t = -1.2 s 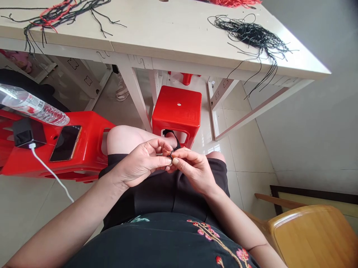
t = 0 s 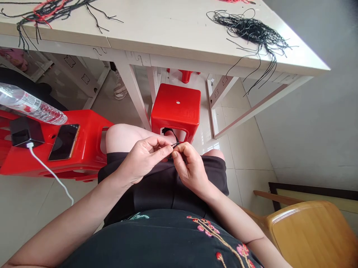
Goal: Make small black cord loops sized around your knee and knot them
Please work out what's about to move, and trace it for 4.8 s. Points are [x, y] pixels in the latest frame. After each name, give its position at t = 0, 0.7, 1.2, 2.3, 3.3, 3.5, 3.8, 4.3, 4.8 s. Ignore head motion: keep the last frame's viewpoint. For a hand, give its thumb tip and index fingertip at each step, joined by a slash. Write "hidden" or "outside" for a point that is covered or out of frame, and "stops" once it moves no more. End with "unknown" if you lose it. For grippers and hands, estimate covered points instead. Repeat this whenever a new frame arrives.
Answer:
thin black cord: [175, 146] [166, 150] [167, 148] [175, 157] [183, 148] [184, 152] [183, 157] [179, 141] [164, 125]
left hand: [176, 148]/[172, 148] [164, 134]/[159, 138] [169, 139]/[165, 144] [169, 155]/[173, 160] [178, 152]/[185, 146] [178, 154]/[184, 154] [177, 159]/[175, 167] [184, 139]/[180, 137] [153, 102]/[154, 104]
right hand: [174, 153]/[175, 159] [175, 152]/[171, 155] [170, 152]/[168, 154] [177, 155]/[179, 164] [190, 144]/[193, 159] [190, 148]/[192, 164] [185, 159]/[191, 171] [182, 149]/[179, 133] [175, 143]/[172, 148]

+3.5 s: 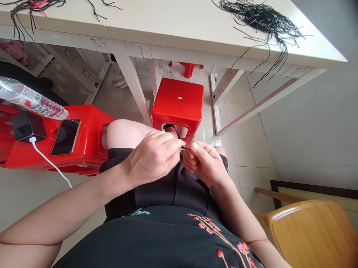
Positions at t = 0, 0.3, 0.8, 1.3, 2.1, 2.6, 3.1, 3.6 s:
thin black cord: [186, 148] [184, 154] [180, 137] [164, 120] [168, 120] [145, 97] [152, 127] [181, 140]
left hand: [179, 150]/[185, 151] [178, 156]/[176, 164] [185, 135]/[182, 133] [153, 95]/[154, 97] [139, 82]/[152, 85] unknown
right hand: [192, 144]/[193, 161] [186, 156]/[192, 168] [183, 146]/[181, 129] [176, 139]/[173, 144] [181, 122]/[175, 132] [237, 120]/[226, 119] [245, 140]/[237, 138] [246, 156]/[242, 157]

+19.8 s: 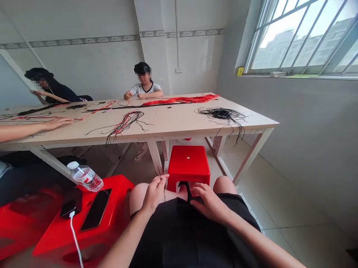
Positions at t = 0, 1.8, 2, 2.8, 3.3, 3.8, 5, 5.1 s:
thin black cord: [165, 191] [156, 190] [181, 185] [179, 187] [166, 194] [165, 193] [177, 201] [178, 201]
right hand: [193, 202]/[190, 193] [200, 175]/[200, 181] [199, 173]/[202, 179] [204, 174]/[210, 180] [234, 175]/[235, 180] [177, 221]/[172, 206] [189, 203]/[191, 204] [192, 196]/[192, 188]

